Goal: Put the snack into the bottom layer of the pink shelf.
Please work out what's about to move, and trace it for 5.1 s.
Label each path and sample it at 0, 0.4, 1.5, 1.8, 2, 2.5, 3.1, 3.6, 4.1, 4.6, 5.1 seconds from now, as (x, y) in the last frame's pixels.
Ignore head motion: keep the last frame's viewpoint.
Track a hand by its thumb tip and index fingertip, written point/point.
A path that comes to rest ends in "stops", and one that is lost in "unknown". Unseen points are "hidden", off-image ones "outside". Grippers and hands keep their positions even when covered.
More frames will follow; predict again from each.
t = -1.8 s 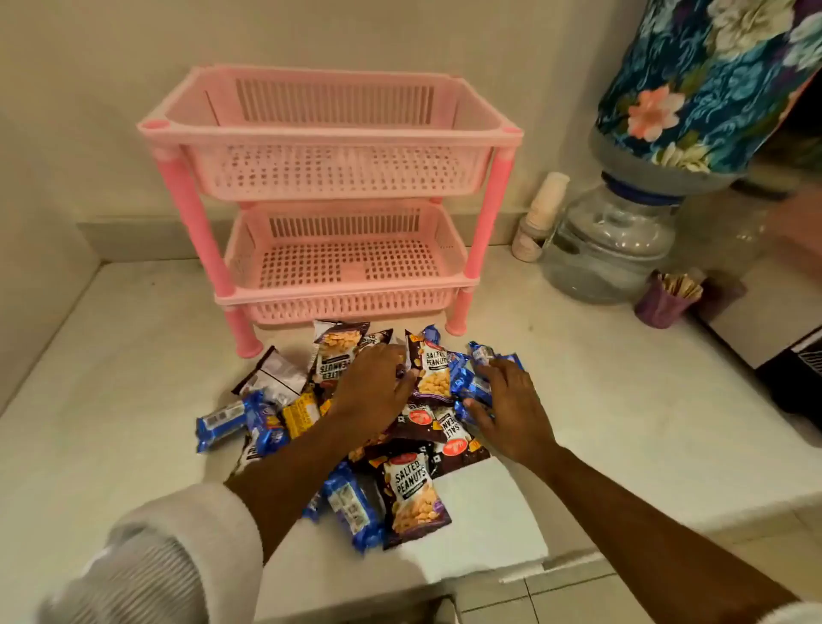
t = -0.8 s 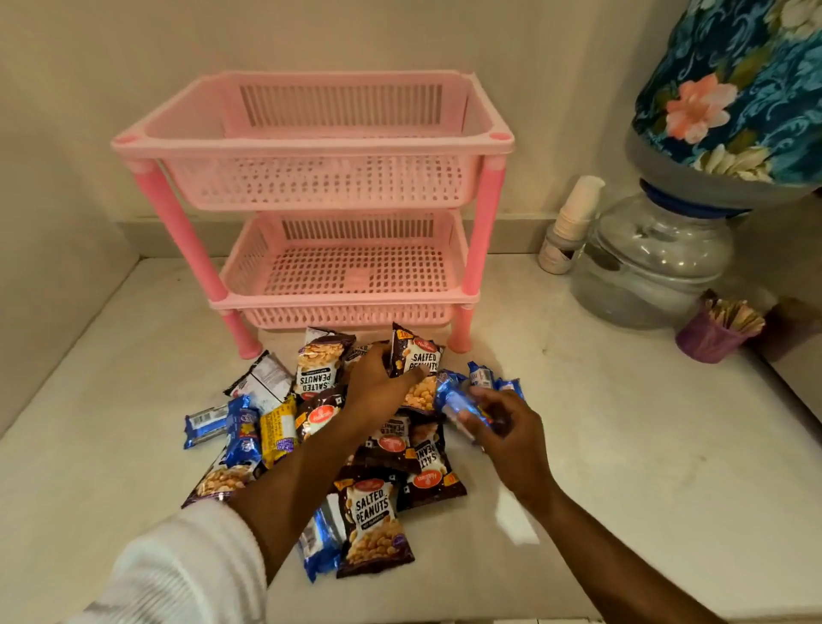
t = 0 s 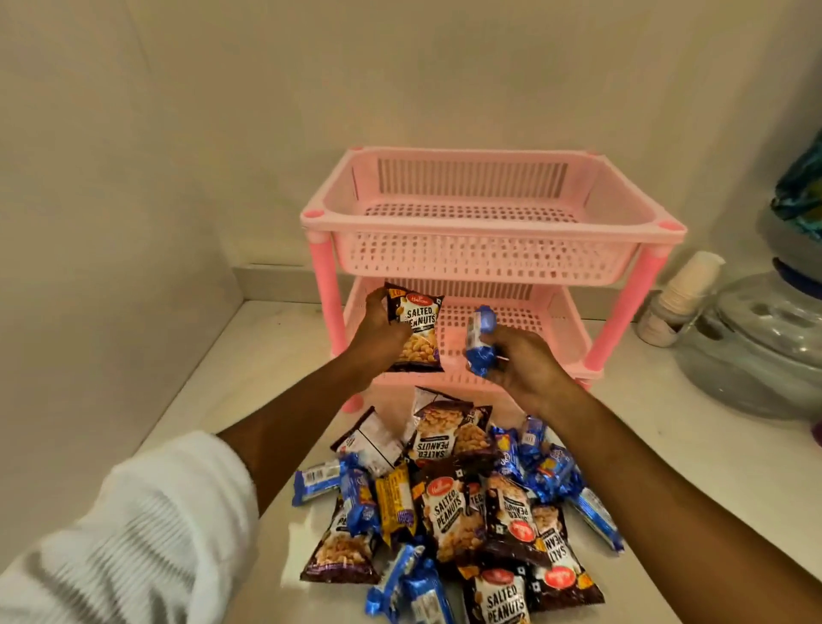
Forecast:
salted peanuts packet: (415, 328) (395, 324) (395, 347) (396, 348) (397, 347) (385, 342) stops
blue biscuit packet: (482, 341) (448, 323) (416, 344) (421, 345) (422, 345) (430, 343) stops
salted peanuts packet: (438, 432) (438, 432) (438, 432) (438, 432) (438, 432) (438, 432) (440, 420) (452, 413) (484, 388) (475, 336) (479, 323)
blue biscuit packet: (530, 437) (530, 437) (530, 437) (530, 437) (530, 437) (530, 437) (528, 432) (538, 423) (546, 417) (543, 356) (518, 323)
left hand: (406, 331)/(393, 291) (382, 324)/(403, 305) (385, 353)/(397, 324) (386, 352)/(393, 330) (387, 353)/(395, 328) (431, 344)/(441, 330) (447, 441)/(427, 397) (458, 433)/(439, 389) (489, 373)/(487, 366) (468, 322)/(459, 307) (476, 312)/(469, 289)
right hand: (482, 340)/(475, 336) (433, 327)/(453, 304) (413, 354)/(418, 336) (419, 354)/(426, 334) (418, 354)/(431, 337) (452, 331)/(461, 323) (520, 438)/(526, 415) (530, 435)/(540, 412) (549, 401)/(529, 395) (536, 338)/(527, 337) (508, 307)/(520, 303)

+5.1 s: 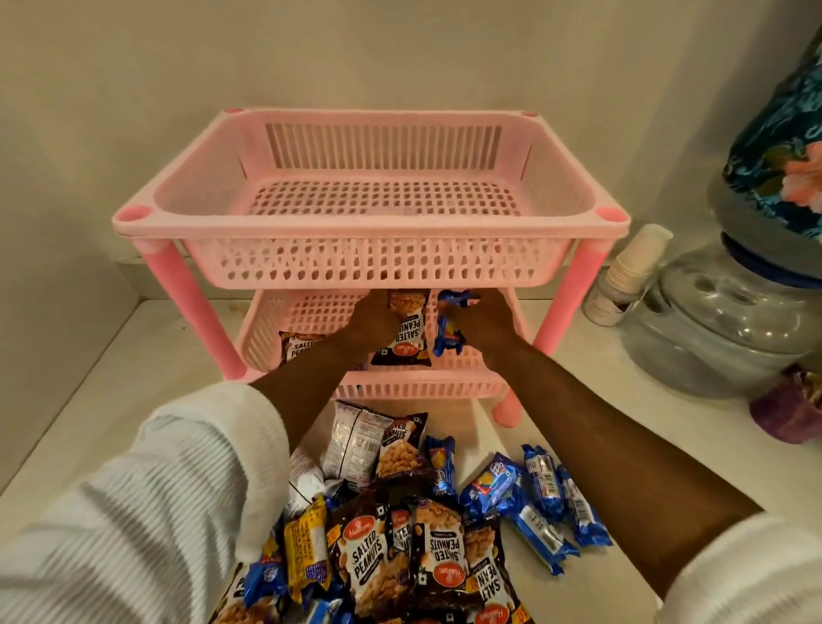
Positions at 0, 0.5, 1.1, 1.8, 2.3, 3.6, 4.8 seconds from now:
salted peanuts packet: (403, 328) (403, 346) (400, 351) (390, 350) stops
blue biscuit packet: (451, 322) (442, 348) (430, 349) stops
salted peanuts packet: (401, 448) (401, 448) (401, 448) (401, 448) (411, 448) (432, 427) (470, 349)
blue biscuit packet: (441, 466) (441, 466) (441, 466) (441, 466) (437, 456) (473, 441) (490, 375)
left hand: (402, 312)/(395, 283) (394, 344)/(404, 312) (396, 361)/(407, 328) (412, 363)/(416, 346) (410, 469)/(403, 437) (441, 465)/(441, 394) (471, 336)/(478, 327)
right hand: (438, 304)/(454, 297) (422, 341)/(443, 336) (426, 351)/(441, 340) (446, 337)/(455, 325) (436, 477)/(436, 434) (472, 485)/(482, 428) (484, 408)/(505, 352)

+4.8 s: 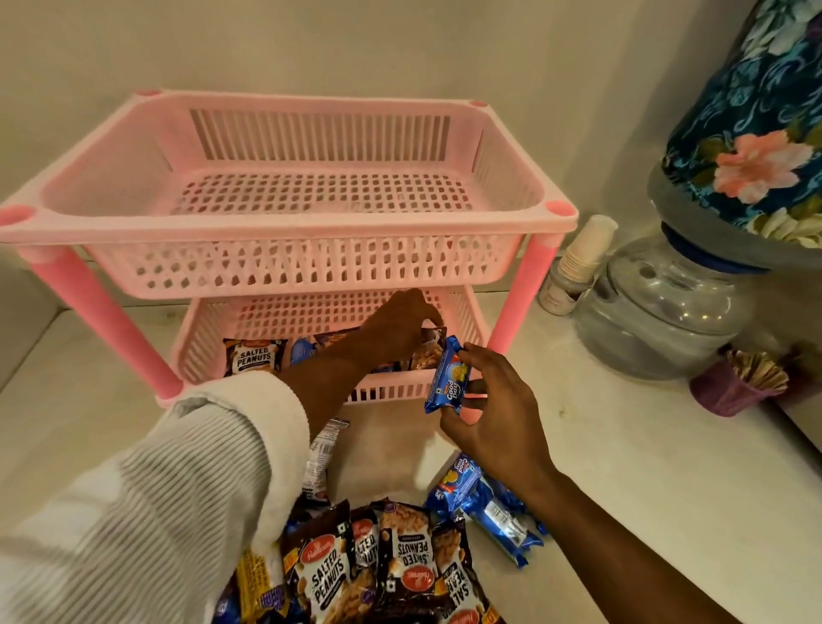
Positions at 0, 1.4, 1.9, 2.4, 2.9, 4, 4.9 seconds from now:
blue biscuit packet: (448, 376) (418, 295) (420, 300) (420, 295) (429, 295) stops
salted peanuts packet: (408, 553) (408, 553) (408, 553) (408, 553) (407, 542) (397, 500) (338, 304)
blue biscuit packet: (456, 484) (456, 484) (456, 484) (456, 484) (456, 484) (452, 480) (403, 301)
left hand: (429, 334)/(436, 324) (326, 348)/(322, 337) (328, 352)/(330, 338) (331, 364)/(332, 341) (417, 569)/(409, 494) (402, 529)/(396, 462) (325, 311)/(332, 278)
right hand: (443, 411)/(462, 351) (404, 311)/(413, 305) (414, 317)/(413, 295) (416, 316)/(408, 286) (438, 471)/(441, 440) (445, 519)/(446, 454) (401, 317)/(404, 287)

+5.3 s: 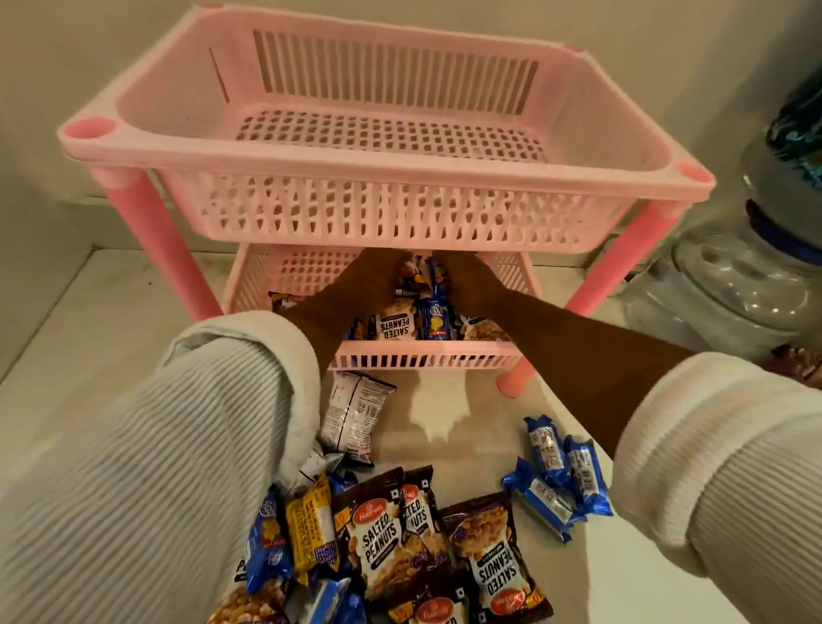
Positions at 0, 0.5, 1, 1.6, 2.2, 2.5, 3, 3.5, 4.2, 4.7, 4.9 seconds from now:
salted peanuts packet: (412, 274) (398, 264) (406, 265) (405, 264) (408, 270) stops
salted peanuts packet: (378, 534) (378, 534) (378, 534) (378, 534) (378, 534) (380, 516) (401, 504) (396, 455) (334, 282) (334, 275) (333, 273)
blue biscuit packet: (546, 503) (546, 503) (546, 503) (546, 503) (546, 503) (546, 503) (528, 504) (523, 472) (394, 309) (375, 288) (370, 281)
left hand: (400, 284)/(408, 273) (417, 297)/(414, 268) (417, 288)/(413, 263) (417, 285)/(407, 297) (394, 437)/(398, 421) (394, 543)/(387, 511) (413, 558)/(406, 483) (369, 510)/(393, 453) (330, 319)/(332, 280) unknown
right hand: (454, 288)/(437, 269) (446, 301)/(443, 273) (452, 300)/(446, 276) (453, 300)/(452, 274) (476, 416)/(468, 408) (520, 498)/(517, 469) (525, 521)/(528, 476) (526, 465)/(510, 455) (378, 318)/(396, 299) unknown

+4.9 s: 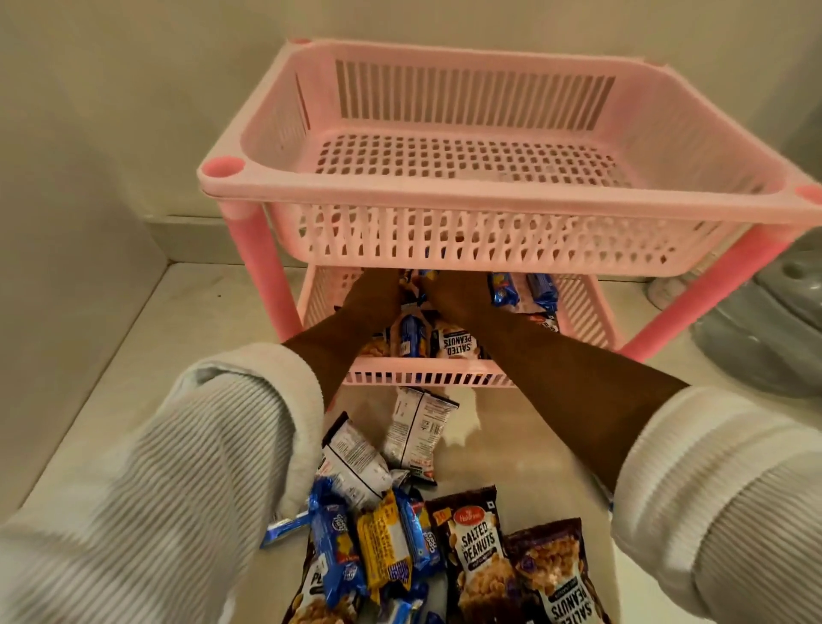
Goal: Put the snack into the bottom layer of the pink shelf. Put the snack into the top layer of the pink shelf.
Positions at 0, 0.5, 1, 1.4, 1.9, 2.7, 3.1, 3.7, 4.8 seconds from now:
salted peanuts packet: (397, 289) (392, 284) (366, 280) (369, 279) (367, 273) (368, 284) stops
blue biscuit packet: (435, 299) (419, 285) (414, 284) (411, 284) stops
salted peanuts packet: (478, 549) (478, 549) (478, 549) (478, 549) (478, 549) (478, 549) (486, 544) (493, 543) (444, 183)
blue biscuit packet: (621, 478) (621, 478) (621, 478) (621, 478) (621, 478) (621, 478) (612, 482) (605, 473) (610, 195)

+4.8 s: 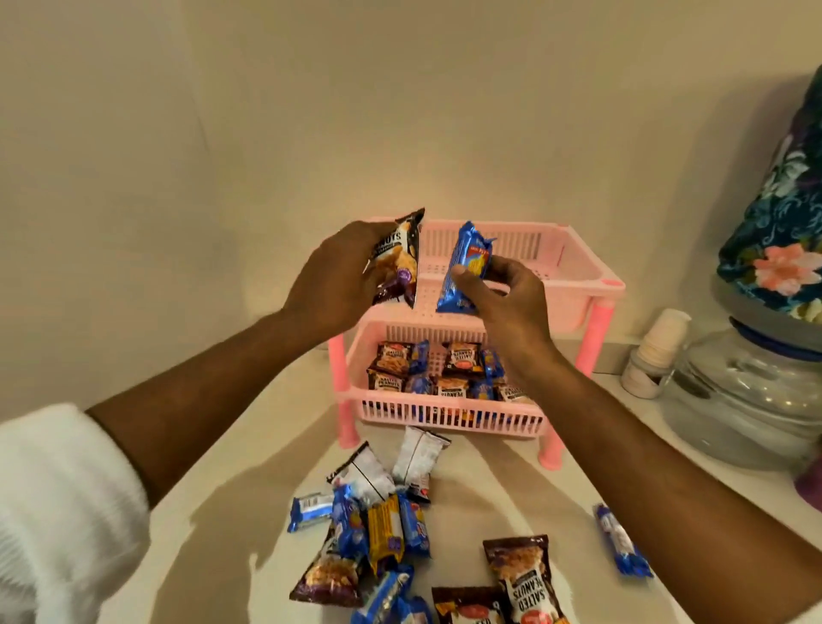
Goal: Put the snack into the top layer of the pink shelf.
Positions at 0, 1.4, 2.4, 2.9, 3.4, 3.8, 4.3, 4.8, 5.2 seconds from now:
salted peanuts packet: (398, 259) (374, 296) stops
blue biscuit packet: (465, 268) (416, 296) stops
salted peanuts packet: (525, 580) (525, 580) (525, 580) (525, 580) (535, 595) (543, 588) (549, 482) (529, 289) (479, 219)
blue biscuit packet: (622, 540) (622, 540) (622, 540) (622, 540) (604, 520) (597, 521) (574, 482) (576, 305) (521, 204)
left hand: (385, 267)/(391, 228) (380, 292)/(399, 276) (404, 252)/(410, 246) (500, 472)/(503, 457) (548, 621)/(536, 535) (552, 607)/(539, 540) (561, 491)/(552, 447) (536, 305)/(540, 252) (475, 224)/(485, 192)
right hand: (457, 266)/(469, 262) (408, 281)/(421, 282) (429, 243)/(445, 236) (532, 407)/(533, 402) (599, 536)/(621, 515) (605, 544)/(631, 509) (606, 483)/(583, 469) (590, 299)/(597, 273) (519, 189)/(533, 191)

